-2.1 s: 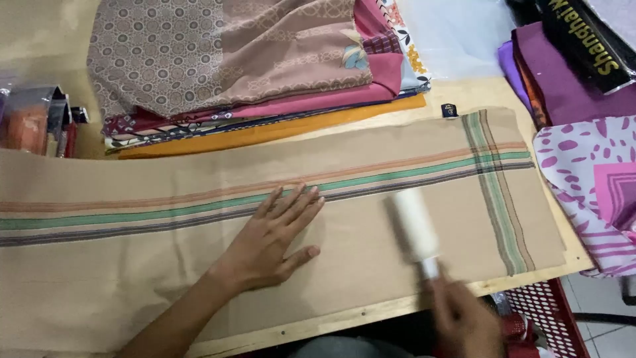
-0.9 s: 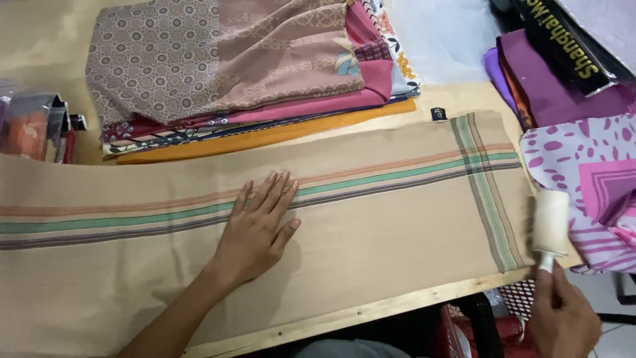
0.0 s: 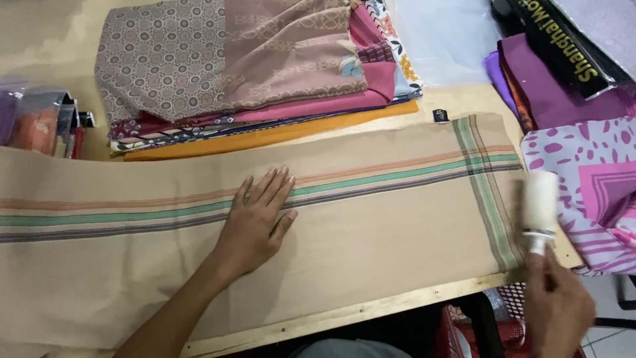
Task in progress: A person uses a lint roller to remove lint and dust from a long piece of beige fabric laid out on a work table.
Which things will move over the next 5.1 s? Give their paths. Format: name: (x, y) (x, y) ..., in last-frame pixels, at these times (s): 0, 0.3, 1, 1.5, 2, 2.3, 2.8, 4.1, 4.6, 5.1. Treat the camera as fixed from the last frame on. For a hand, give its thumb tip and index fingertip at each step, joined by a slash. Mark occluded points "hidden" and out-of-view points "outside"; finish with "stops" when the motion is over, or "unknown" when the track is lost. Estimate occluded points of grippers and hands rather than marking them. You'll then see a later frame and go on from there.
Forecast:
white lint roller: (540, 218) (319, 256) (441, 166) (436, 151) (296, 183) (260, 194) (503, 162) (262, 306) (512, 203) (279, 326)
left hand: (295, 212)/(294, 178) (264, 186)/(278, 166) (285, 201)/(282, 168) (259, 187)/(262, 161) (203, 177)/(187, 141) (223, 179)/(227, 150) (277, 199)/(269, 162) (248, 176)/(261, 162) (275, 195)/(264, 162) (276, 196)/(266, 161)
right hand: (532, 258)/(539, 247) (368, 305)/(367, 286) (444, 214)/(445, 222) (440, 189)/(442, 196) (318, 241)/(320, 232) (273, 245)/(282, 237) (496, 200)/(498, 193) (307, 331)/(314, 320) (506, 241)/(510, 236) (325, 353)/(317, 328)

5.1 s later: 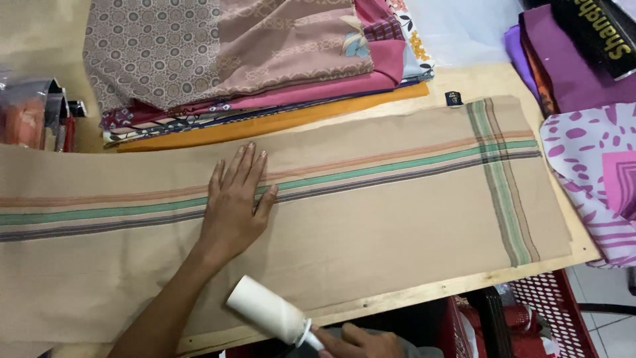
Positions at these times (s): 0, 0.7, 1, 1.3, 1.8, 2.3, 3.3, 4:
white lint roller: (281, 319) (490, 219) (333, 267) (444, 231) (401, 263) (499, 229) (517, 203) (370, 258)
left hand: (276, 189)/(266, 152) (284, 198)/(280, 160) (319, 258)/(329, 202) (320, 244)/(324, 195) (301, 208)/(302, 175) (295, 207)/(294, 170) stops
right hand: (329, 346)/(320, 322) (489, 270)/(486, 274) (359, 313)/(356, 287) (454, 277)/(454, 271) (424, 316)/(424, 316) (496, 271)/(503, 282) (518, 246)/(526, 231) (401, 314)/(396, 294)

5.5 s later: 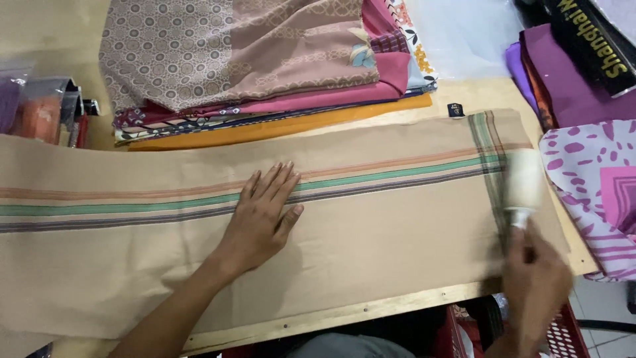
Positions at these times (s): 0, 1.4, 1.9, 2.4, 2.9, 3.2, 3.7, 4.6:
white lint roller: (522, 195) (354, 206) (354, 206) (354, 206) (354, 206) (354, 206) (390, 192) (373, 210)
left hand: (301, 208)/(300, 173) (327, 271)/(336, 255) (328, 266)/(328, 250) (329, 269)/(326, 261) (328, 268)/(337, 248) (317, 248)/(302, 243) (292, 209)/(278, 216) (278, 192)/(282, 185)
right hand: (513, 231)/(526, 221) (291, 272)/(278, 237) (289, 272)/(275, 239) (283, 276)/(274, 242) (287, 276)/(274, 242) (315, 287)/(288, 247) (399, 230)/(407, 219) (390, 260)/(393, 259)

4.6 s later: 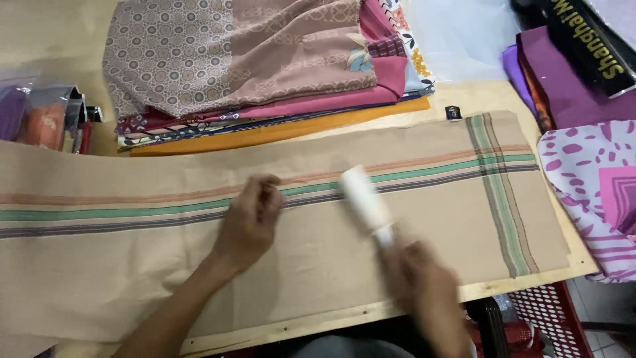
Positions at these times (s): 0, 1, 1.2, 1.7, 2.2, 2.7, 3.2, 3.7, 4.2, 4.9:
white lint roller: (373, 212) (450, 200) (541, 205) (320, 276) (490, 207) (440, 217) (375, 265) (529, 214) (311, 321) (514, 222)
left hand: (278, 194)/(282, 188) (290, 204)/(301, 184) (289, 203)/(301, 183) (278, 193)/(294, 179) (303, 224)/(304, 181) (295, 217)/(304, 182) stops
right hand: (390, 262)/(394, 260) (454, 242)/(458, 257) (532, 237)/(542, 228) (352, 317)/(353, 305) (484, 253)/(492, 250) (451, 260)/(453, 274) (409, 308)/(411, 306) (527, 254)/(537, 244) (368, 355)/(352, 331) (512, 268)/(523, 253)

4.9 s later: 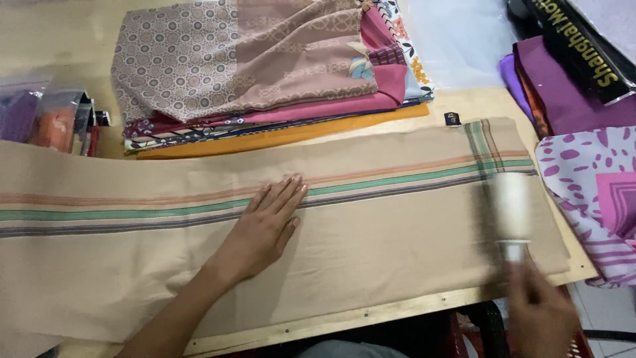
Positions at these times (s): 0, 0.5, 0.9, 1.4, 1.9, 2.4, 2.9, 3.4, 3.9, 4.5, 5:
white lint roller: (513, 225) (422, 231) (526, 212) (410, 228) (477, 217) (430, 223) (490, 220) (428, 223) (433, 236) (530, 213) (299, 307)
left hand: (299, 222)/(307, 185) (298, 221)/(307, 185) (298, 221)/(307, 185) (297, 221)/(307, 186) (299, 221)/(307, 185) (298, 222)/(306, 186) (298, 222)/(307, 186) (298, 221)/(307, 186) (298, 221)/(307, 186) (299, 222)/(306, 186) (266, 187)/(276, 174)
right hand: (512, 271)/(522, 256) (439, 278)/(448, 285) (525, 251)/(535, 241) (430, 276)/(429, 276) (488, 267)/(486, 263) (444, 269)/(445, 269) (496, 268)/(501, 262) (442, 271)/(443, 265) (456, 296)/(458, 307) (527, 249)/(538, 241) (343, 330)/(337, 305)

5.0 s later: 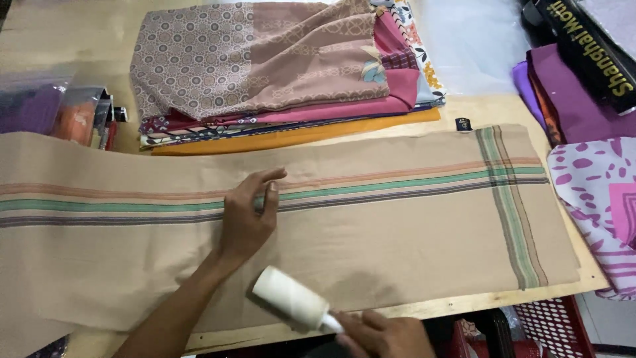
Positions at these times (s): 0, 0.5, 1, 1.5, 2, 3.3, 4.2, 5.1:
white lint roller: (304, 306) (548, 219) (364, 289) (511, 237) (447, 229) (534, 194) (534, 168) (493, 163)
left hand: (276, 185)/(286, 173) (313, 225)/(319, 186) (314, 225)/(321, 187) (313, 225)/(320, 188) (312, 225)/(320, 189) (309, 222)/(311, 184) (284, 194)/(276, 160) (295, 202)/(289, 167)
right hand: (347, 332)/(342, 307) (539, 253)/(549, 247) (398, 338)/(388, 318) (509, 284)/(520, 271) (457, 274)/(462, 259) (523, 226)/(524, 227) (524, 198)/(517, 213) (489, 192)/(494, 195)

